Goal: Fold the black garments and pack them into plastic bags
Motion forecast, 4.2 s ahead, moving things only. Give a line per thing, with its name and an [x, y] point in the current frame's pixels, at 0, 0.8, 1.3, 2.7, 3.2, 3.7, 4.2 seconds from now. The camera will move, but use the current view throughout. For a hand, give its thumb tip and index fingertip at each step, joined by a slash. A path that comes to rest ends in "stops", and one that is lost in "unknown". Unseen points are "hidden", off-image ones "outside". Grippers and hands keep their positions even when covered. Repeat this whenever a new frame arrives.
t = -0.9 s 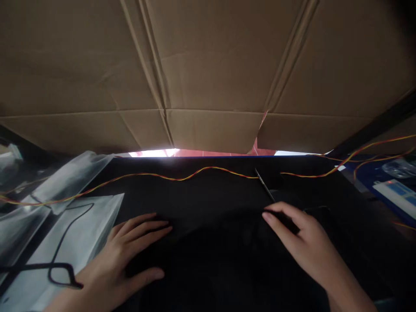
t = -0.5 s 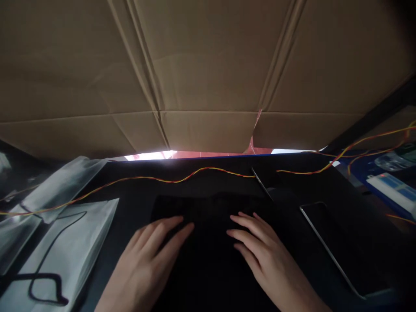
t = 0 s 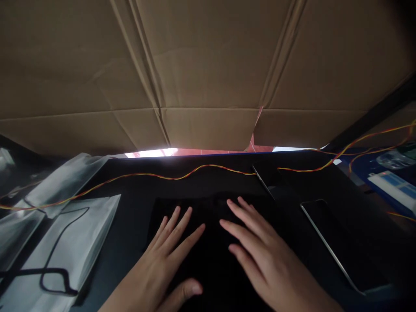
black garment: [211, 243] [210, 249] [206, 244] [211, 254] [214, 252] [222, 253] [208, 254]
left hand: [198, 285]/[201, 231] [173, 204]/[179, 196] unknown
right hand: [240, 245]/[221, 222] [236, 206]/[230, 197] [263, 237]/[250, 228] [253, 258]/[242, 243] [228, 262]/[210, 252] [293, 261]/[300, 234] [250, 263]/[238, 256]

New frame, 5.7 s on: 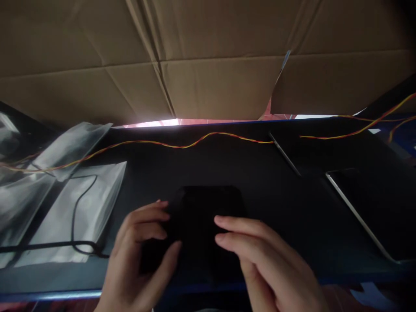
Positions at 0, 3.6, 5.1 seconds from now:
black garment: [198, 232] [256, 247] [214, 219]
frosted plastic zip bag: [78, 212] [186, 238] hidden
left hand: [168, 240]/[167, 239] [192, 236]/[202, 237] unknown
right hand: [240, 248]/[210, 239] [270, 267]/[256, 226] [203, 248]/[201, 220]

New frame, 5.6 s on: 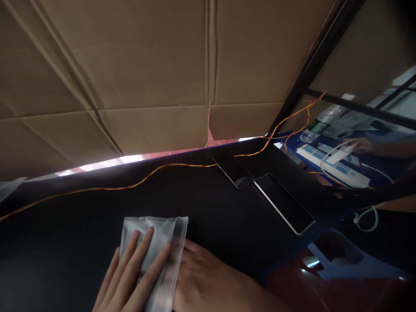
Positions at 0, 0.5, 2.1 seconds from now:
frosted plastic zip bag: hidden [152, 274] [161, 264]
right hand: outside/[148, 283] outside/[139, 283] [200, 228]/[188, 222]

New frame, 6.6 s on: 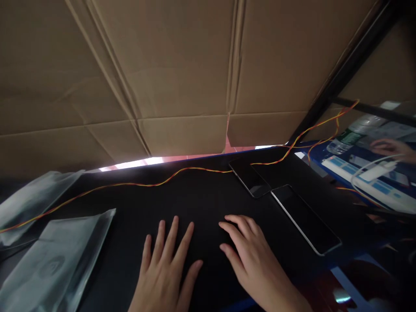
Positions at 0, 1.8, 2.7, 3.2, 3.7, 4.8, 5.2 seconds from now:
black garment: hidden hidden hidden hidden hidden [214, 243] [186, 260]
frosted plastic zip bag: [57, 264] hidden [182, 267] [175, 279] [181, 286] outside [16, 309]
right hand: [225, 244]/[217, 226] [221, 238]/[209, 223] [210, 264]/[212, 282] [210, 296]/outside [220, 294]/[210, 307] [227, 240]/[228, 217] [200, 251]/[195, 242]

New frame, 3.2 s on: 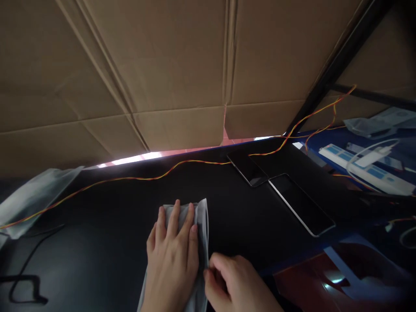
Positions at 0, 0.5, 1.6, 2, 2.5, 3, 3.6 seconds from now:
black garment: hidden hidden [214, 229] [187, 244] [200, 240] [210, 237] [190, 233]
frosted plastic zip bag: [177, 258] [182, 264] outside [28, 287] stops
left hand: [189, 231]/[192, 207] [187, 232]/[188, 205] [78, 277]/[110, 239] [179, 265]/[173, 226] [120, 274]/[145, 264] [146, 297]/[154, 263] [143, 235]/[152, 216]
right hand: [211, 276]/[220, 290] [221, 273]/[212, 286] [225, 224]/[226, 204] [200, 234]/[196, 228] [256, 212]/[256, 200] [277, 207]/[275, 195] [231, 199]/[223, 191]

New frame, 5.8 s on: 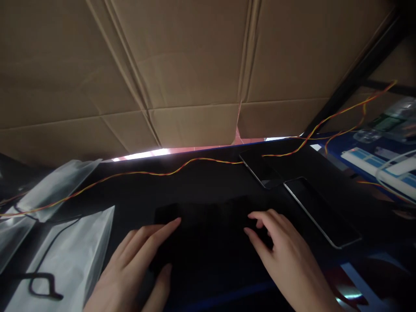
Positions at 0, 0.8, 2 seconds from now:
black garment: [211, 238] [216, 236] [203, 236]
left hand: [170, 261]/[178, 223] [197, 240]/[206, 215] [184, 250]/[194, 227]
right hand: [252, 230]/[250, 223] [236, 234]/[214, 225] [228, 235]/[211, 219]

